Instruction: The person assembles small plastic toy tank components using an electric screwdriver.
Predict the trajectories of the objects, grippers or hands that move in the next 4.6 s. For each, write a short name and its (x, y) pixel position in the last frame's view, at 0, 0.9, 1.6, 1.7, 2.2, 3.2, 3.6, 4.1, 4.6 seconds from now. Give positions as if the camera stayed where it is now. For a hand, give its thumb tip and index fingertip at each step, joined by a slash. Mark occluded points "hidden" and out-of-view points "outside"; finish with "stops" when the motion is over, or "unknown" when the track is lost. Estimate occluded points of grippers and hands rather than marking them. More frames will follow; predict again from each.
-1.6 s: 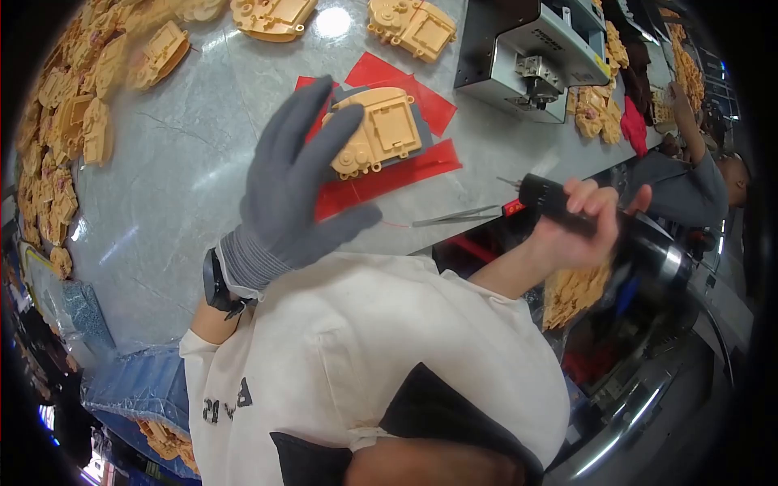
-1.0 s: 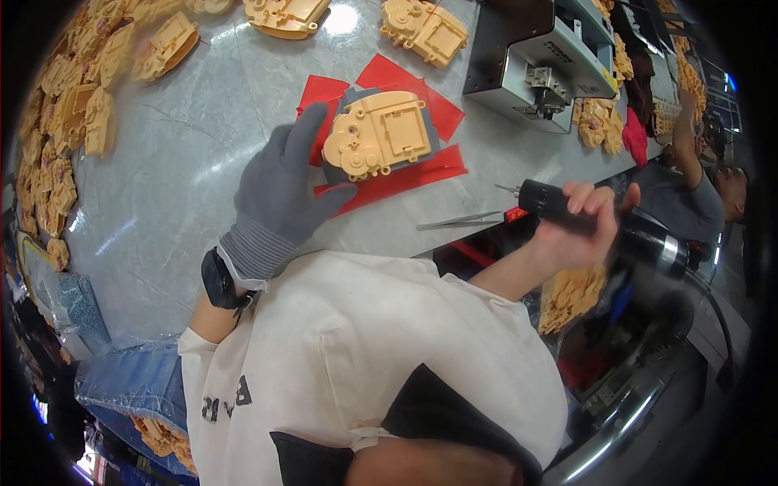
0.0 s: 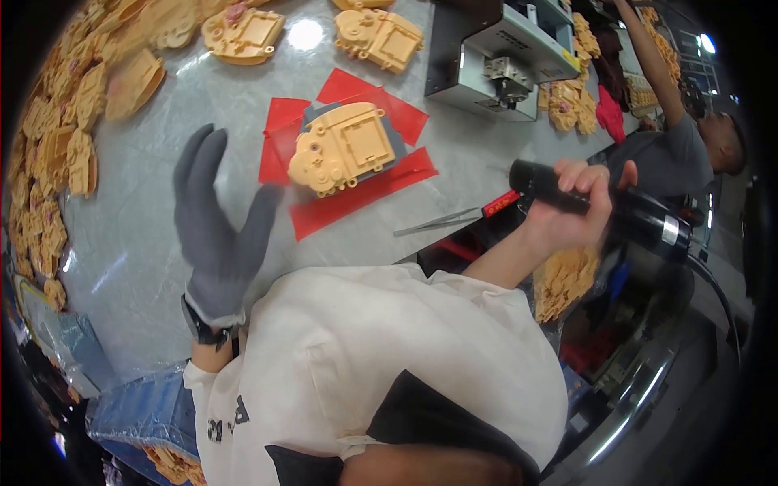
black electric screwdriver: (608, 207) (638, 173) (592, 232) (589, 229) (534, 172) (620, 109) (568, 265) (460, 263) (455, 282)
tan plastic gearbox housing: (342, 148) (346, 147) (349, 145) (348, 148) (351, 152) (352, 160) (351, 157) (349, 158) (350, 152)
left hand: (272, 184)/(227, 134) (344, 190)/(313, 124) (337, 197)/(319, 130) (338, 194)/(318, 128) (343, 195)/(320, 130) (336, 206)/(319, 142) (339, 205)/(316, 138) (337, 208)/(319, 146) (346, 201)/(321, 137)
right hand: (604, 187)/(631, 160) (605, 123)/(653, 109) (546, 201)/(626, 127) (536, 198)/(621, 119) (436, 155)/(507, 86) (595, 84)/(629, 83) (507, 230)/(587, 173) (363, 226)/(415, 162) (333, 221)/(388, 175)

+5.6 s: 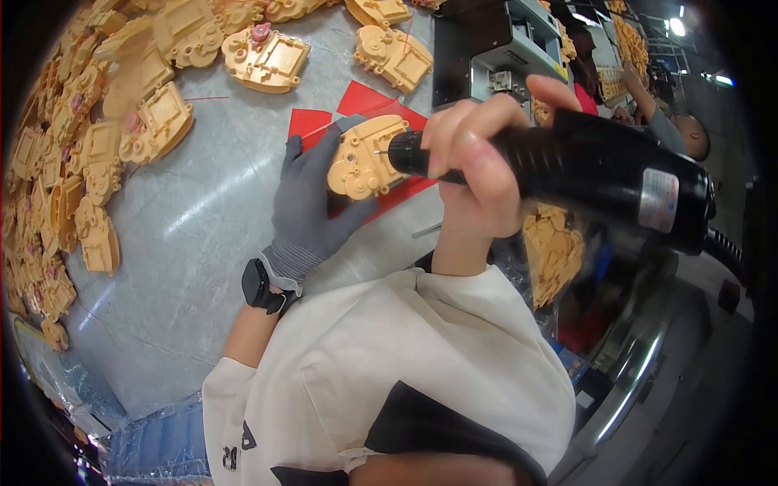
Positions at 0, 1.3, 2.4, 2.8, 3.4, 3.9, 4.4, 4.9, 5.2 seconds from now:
black electric screwdriver: (565, 166) (551, 121) (564, 162) (552, 158) (556, 153) (551, 149) (544, 139) stops
tan plastic gearbox housing: (368, 157) (361, 157) (378, 142) (391, 133) (389, 136) (372, 159) stops
left hand: (370, 201)/(335, 130) (362, 175)/(308, 115) (362, 160)/(343, 98) (380, 139)/(337, 114) (393, 171)/(388, 108) (274, 223)/(216, 180) (114, 297)/(121, 302) (116, 297)/(117, 302) (111, 317)/(114, 319)
right hand: (474, 147)/(538, 54) (579, 119)/(585, 87) (574, 154)/(582, 133) (570, 139)/(564, 146) (569, 134)/(564, 142) (566, 131)/(561, 132) (555, 122)/(550, 113) (546, 126)/(543, 117) (554, 116)/(552, 112)

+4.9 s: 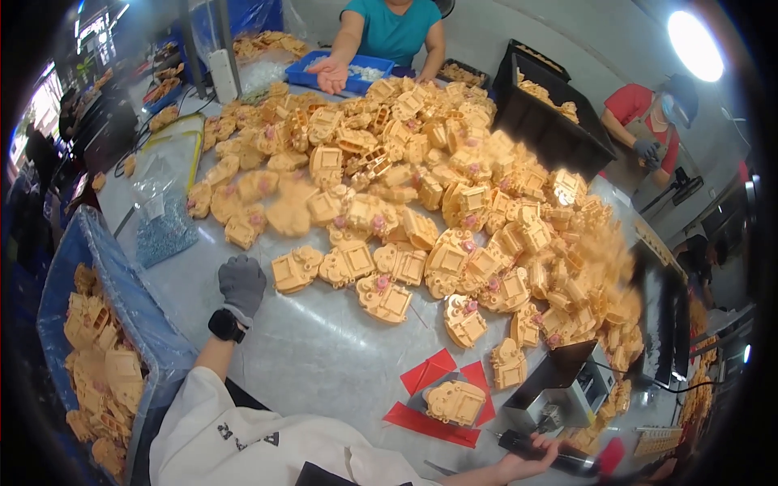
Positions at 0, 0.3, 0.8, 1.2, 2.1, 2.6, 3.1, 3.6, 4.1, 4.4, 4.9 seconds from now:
left hand: (257, 271)/(252, 272) (244, 270)/(241, 272) (256, 272)/(252, 271) (249, 284)/(240, 276) (248, 276)/(241, 275) (242, 279)/(239, 273) (227, 276)/(221, 275) (227, 293)/(221, 292) (229, 292)/(224, 291) (228, 292)/(223, 291) (226, 289)/(219, 286)

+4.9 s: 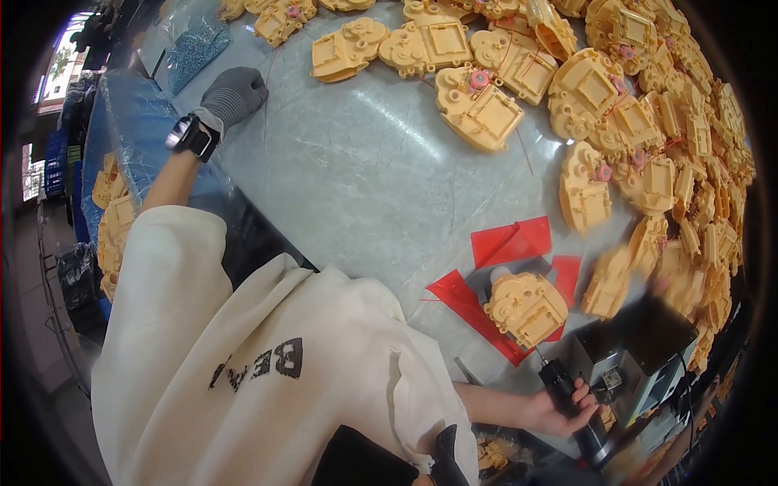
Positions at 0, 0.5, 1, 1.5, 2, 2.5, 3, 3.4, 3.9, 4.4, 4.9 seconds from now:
black electric screwdriver: (574, 411) (570, 405) (565, 407) (568, 410) (568, 420) (561, 428) outside outside (600, 473) outside outside
tan plastic gearbox housing: (526, 309) (526, 309) (526, 309) (526, 309) (526, 309) (526, 309) (530, 314) (527, 315) (528, 311) (536, 311) (579, 327)
tan plastic gearbox housing: (425, 45) (425, 45) (425, 45) (425, 45) (419, 47) (355, 41) stops
left hand: (260, 89)/(254, 88) (251, 46)/(244, 47) unknown
right hand: (594, 407)/(603, 405) (584, 404)/(596, 400) (579, 406)/(594, 401) (581, 410)/(595, 405) (585, 414)/(597, 411) (573, 429)/(598, 427) (560, 480)/outside (606, 463)/(614, 480) (617, 443)/(627, 458) outside outside

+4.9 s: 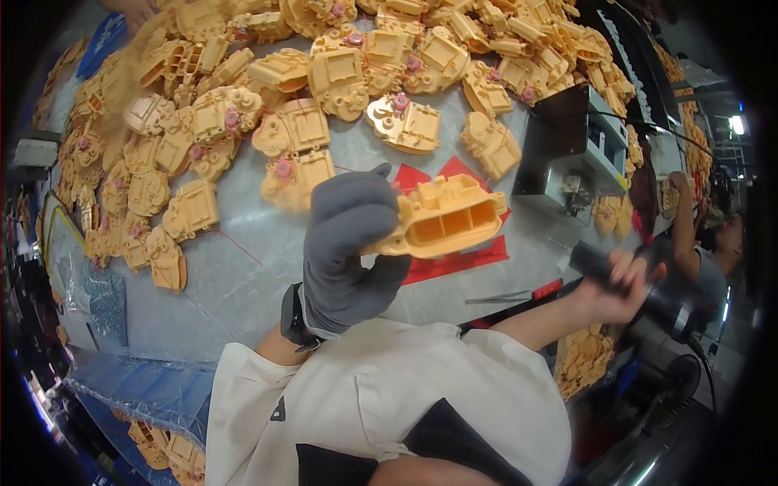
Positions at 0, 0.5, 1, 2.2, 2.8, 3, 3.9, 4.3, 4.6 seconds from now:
black electric screwdriver: (635, 292) (619, 275) (623, 275) (623, 283) (621, 280) (621, 286) (618, 296) (614, 288) (598, 284)
tan plastic gearbox housing: (440, 219) (180, 54) outside outside outside (251, 14) (455, 229) (462, 227) (453, 226)
left hand: (408, 239)/(388, 219) (165, 67)/(144, 71) (142, 8)/(127, 18) outside/(109, 7) outside (233, 61)/(181, 62) (447, 228)/(438, 197) (458, 253)/(461, 198) (435, 261)/(450, 206)
right hand: (639, 278)/(660, 259) (626, 262)/(628, 256) (622, 258)/(628, 248) (624, 269)/(639, 252) (623, 270)/(642, 252) (623, 274)/(641, 256) (624, 286)/(643, 266) (622, 282)/(646, 254) (589, 278)/(624, 234)

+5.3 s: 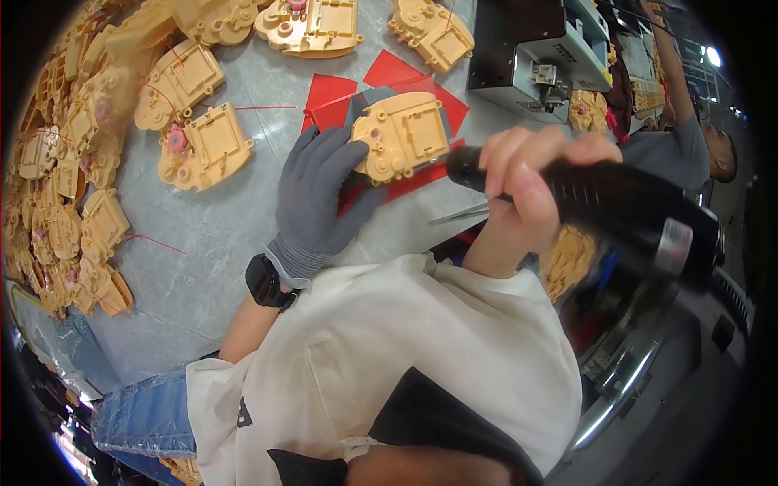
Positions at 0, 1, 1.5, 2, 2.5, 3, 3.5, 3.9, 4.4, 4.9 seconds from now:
black electric screwdriver: (590, 204) (643, 145) (562, 269) (544, 270) (661, 180) (625, 223) (579, 93) (571, 71) (629, 187) (606, 167)
tan plastic gearbox housing: (400, 135) (393, 134) (402, 137) (405, 136) (405, 137) (398, 131) (394, 150) (395, 130) (126, 302) hidden
left hand: (374, 191)/(363, 146) (372, 194)/(353, 140) (379, 195)/(368, 134) (392, 186)/(380, 121) (390, 181)/(372, 123) (393, 177)/(358, 110) (392, 191)/(357, 121) (412, 175)/(382, 102) (100, 345)/(79, 277) (199, 217)/(115, 155)
right hand: (520, 172)/(585, 144) (610, 128)/(638, 107) (440, 229)/(555, 173) (406, 223)/(477, 196) (644, 137)/(674, 135) (553, 178)/(629, 112) (435, 72)/(491, 21) (445, 57)/(502, 8) (641, 172)/(652, 147) (621, 155)/(626, 131)

